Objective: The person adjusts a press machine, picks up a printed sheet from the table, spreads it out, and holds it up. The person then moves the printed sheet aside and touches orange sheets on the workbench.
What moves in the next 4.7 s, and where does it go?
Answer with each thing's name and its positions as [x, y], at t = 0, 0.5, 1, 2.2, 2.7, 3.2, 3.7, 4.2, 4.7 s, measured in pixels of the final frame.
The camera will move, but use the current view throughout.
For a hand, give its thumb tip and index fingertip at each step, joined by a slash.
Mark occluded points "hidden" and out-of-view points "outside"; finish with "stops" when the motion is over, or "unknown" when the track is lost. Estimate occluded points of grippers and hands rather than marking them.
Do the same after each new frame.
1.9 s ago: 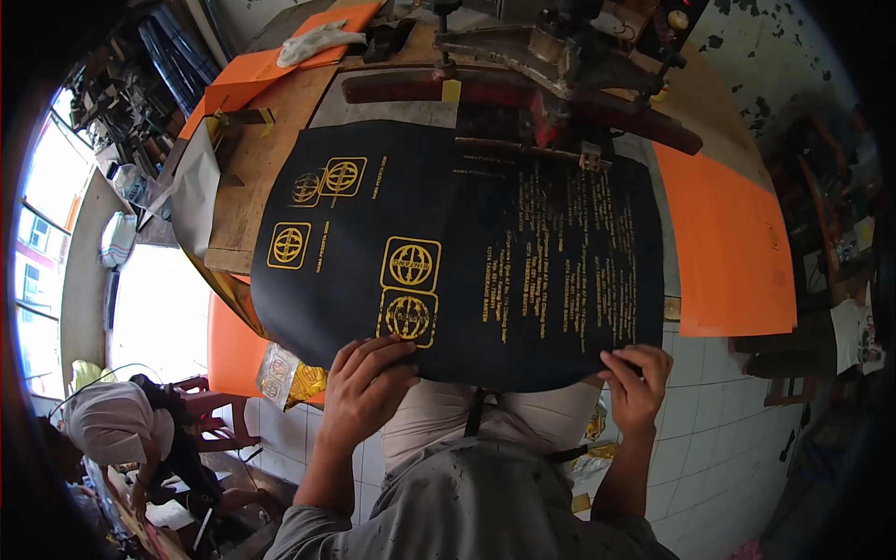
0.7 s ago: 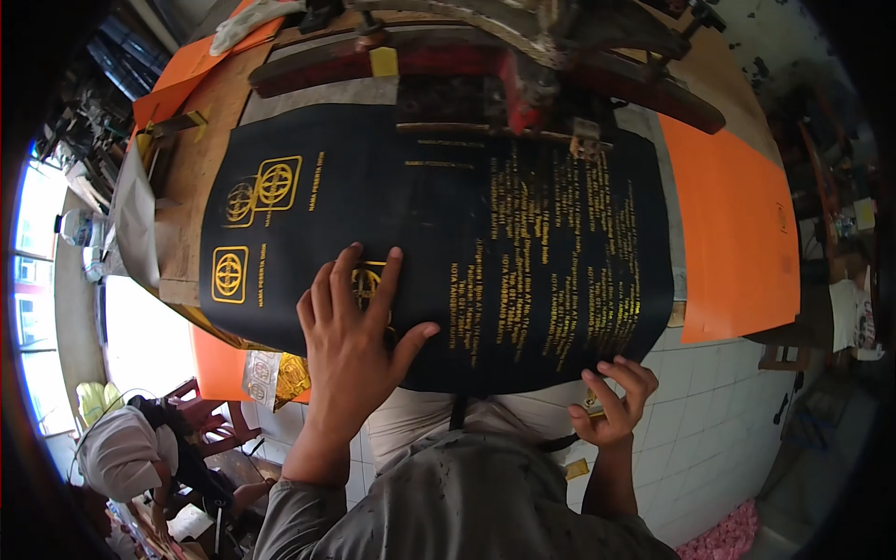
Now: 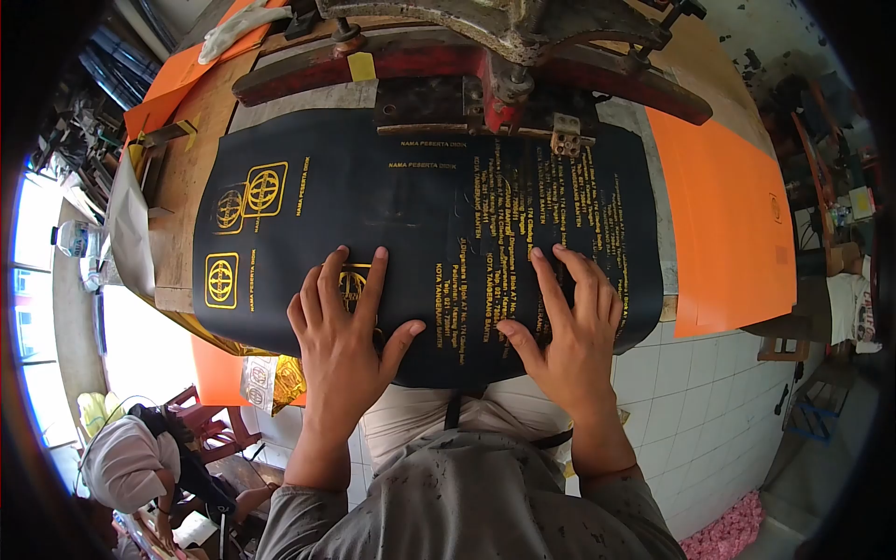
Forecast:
black sheet with gold print: [427, 241] [413, 249] [408, 258] [393, 427] [316, 542] [356, 538] [390, 229] [392, 516] [426, 481]
left hand: [421, 322]/[378, 255] [421, 319]/[376, 258] [421, 319]/[379, 261] [116, 350]/[119, 331] [68, 348]/[63, 317] [69, 340]/[64, 306] unknown
right hand: [501, 325]/[542, 258] [500, 324]/[542, 260] [503, 329]/[538, 268] [808, 359]/[806, 316] unknown

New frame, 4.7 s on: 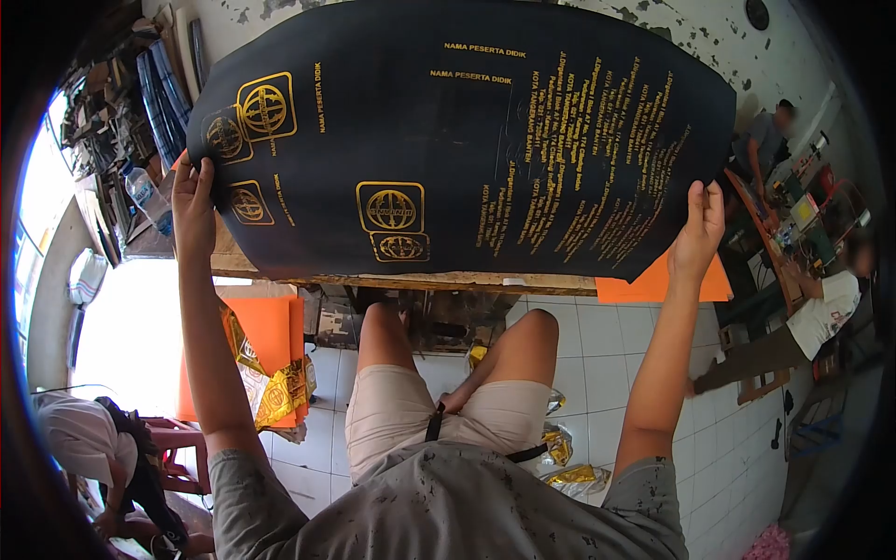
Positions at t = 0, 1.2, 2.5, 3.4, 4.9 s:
black sheet with gold print: [462, 143] [462, 148] [452, 147] [484, 131] [562, 228]
left hand: [204, 159]/[208, 142] [214, 153]/[216, 142] [206, 164]/[204, 145] [192, 174]/[183, 157] [269, 250]/[259, 230]
right hand: [701, 180]/[692, 182] [698, 185]/[693, 173] [689, 183]/[683, 171] [681, 178]/[673, 167] [662, 295]/[667, 267]

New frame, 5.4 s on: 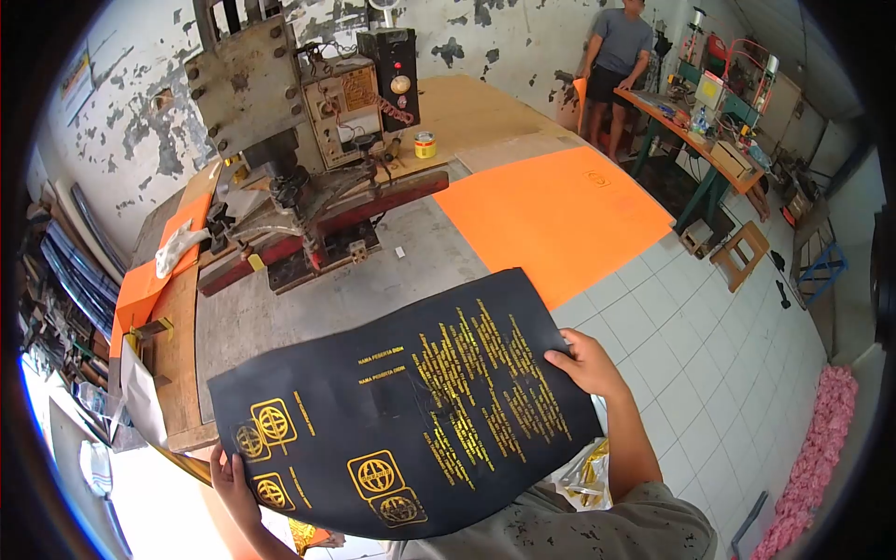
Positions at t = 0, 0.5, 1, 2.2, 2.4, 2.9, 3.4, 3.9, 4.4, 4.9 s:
black sheet with gold print: [399, 413] [399, 427] [354, 408] [123, 211] [145, 201] [171, 249] stops
left hand: [232, 458]/[224, 442] [248, 503]/[247, 478] [354, 483]/[345, 436] [82, 186]/[93, 186] [106, 222]/[114, 220] [165, 355]/[166, 351] [386, 436]/[385, 429] [427, 438]/[428, 435] [399, 406]/[408, 417] [309, 408]/[302, 392]
right hand: [549, 358]/[550, 335] [541, 424]/[519, 377] [399, 551]/[355, 497] [462, 382]/[467, 350] [464, 381]/[470, 350] [462, 367]/[470, 341] [458, 365]/[469, 338] [469, 363]/[476, 338] [598, 281]/[598, 273] [505, 395]/[509, 387]

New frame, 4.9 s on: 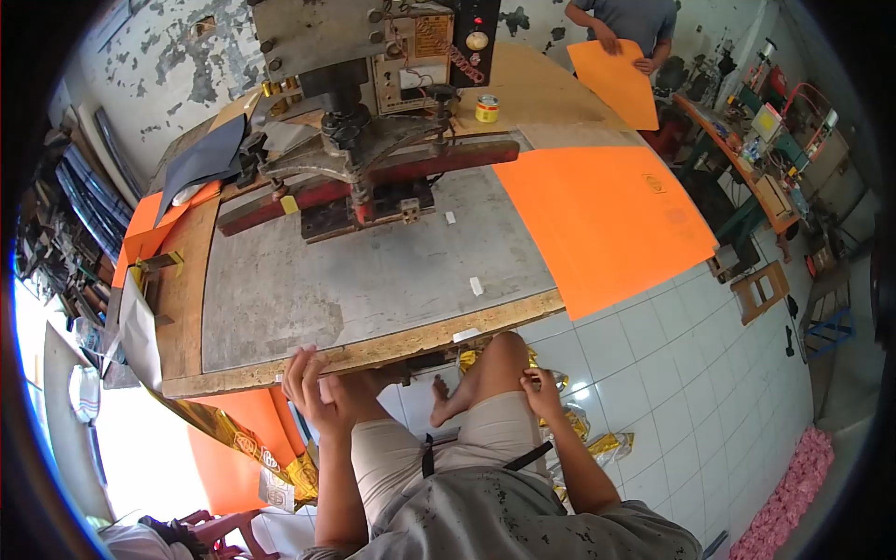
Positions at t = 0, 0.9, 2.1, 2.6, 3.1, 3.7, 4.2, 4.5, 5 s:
left hand: [329, 374]/[324, 356] [347, 374]/[327, 348] [301, 439]/[310, 438] [286, 440]/[291, 429] [278, 448]/[277, 431] [273, 451]/[278, 433] [268, 446]/[276, 426] [282, 426]/[288, 415] [360, 393]/[372, 387]
right hand: [523, 380]/[528, 373] [616, 234]/[622, 233] [616, 234]/[620, 229] [617, 231]/[621, 227] [617, 231]/[621, 226] [617, 231]/[623, 226] [618, 231]/[622, 225] [617, 232]/[622, 226] [610, 239]/[620, 234]

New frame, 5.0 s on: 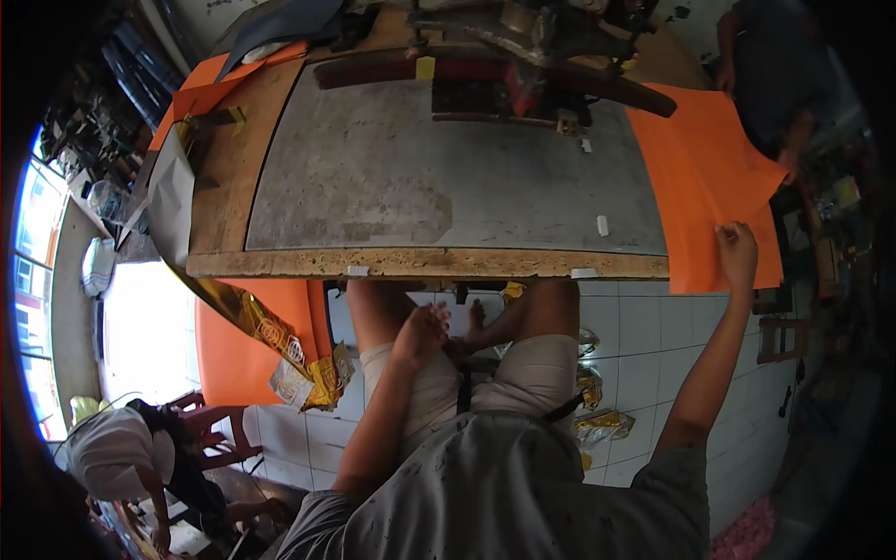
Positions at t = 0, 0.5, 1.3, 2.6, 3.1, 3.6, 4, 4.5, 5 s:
orange sheet with gold stamp: [717, 154] [738, 157] [736, 236] [309, 414] [247, 478] [243, 349] [260, 341] stops
gold foil strip: [245, 312] [245, 312] [245, 312] [245, 312] [245, 312] [245, 312] [242, 300] [240, 335] [234, 386]
left hand: [422, 303]/[436, 300] [422, 300]/[437, 298] [646, 358]/[655, 316] [198, 510]/[183, 488] [187, 506]/[178, 494] [196, 373]/[177, 364] [315, 344]/[302, 334] [302, 394]/[313, 386] [249, 408]/[230, 402]
right hand: [716, 231]/[723, 230] [719, 209]/[723, 195] [737, 350]/[741, 342] [469, 525]/[448, 507] [288, 456]/[283, 447] [306, 406]/[309, 401] [388, 400]/[378, 389] [467, 379]/[456, 362] [630, 294]/[642, 272]

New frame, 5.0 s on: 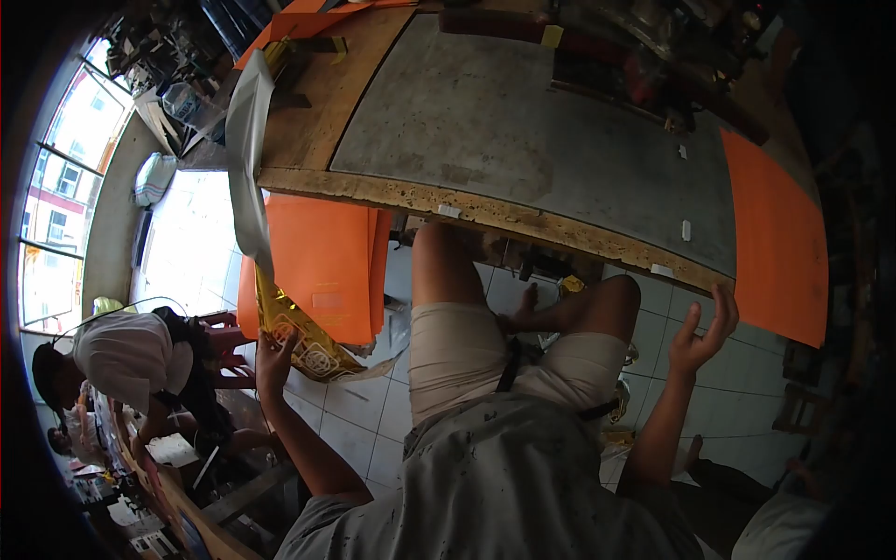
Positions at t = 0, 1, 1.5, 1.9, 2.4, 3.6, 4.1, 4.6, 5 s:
gold foil strip: [277, 308] [305, 274] stops
left hand: [287, 333]/[268, 323] [480, 235]/[458, 203] stops
right hand: [699, 304]/[714, 286] [670, 279]/[704, 280] [668, 279]/[703, 281] [669, 285]/[702, 281] [757, 315]/[788, 311] [772, 267]/[800, 263] [771, 267]/[801, 264] [814, 293]/[819, 289] unknown

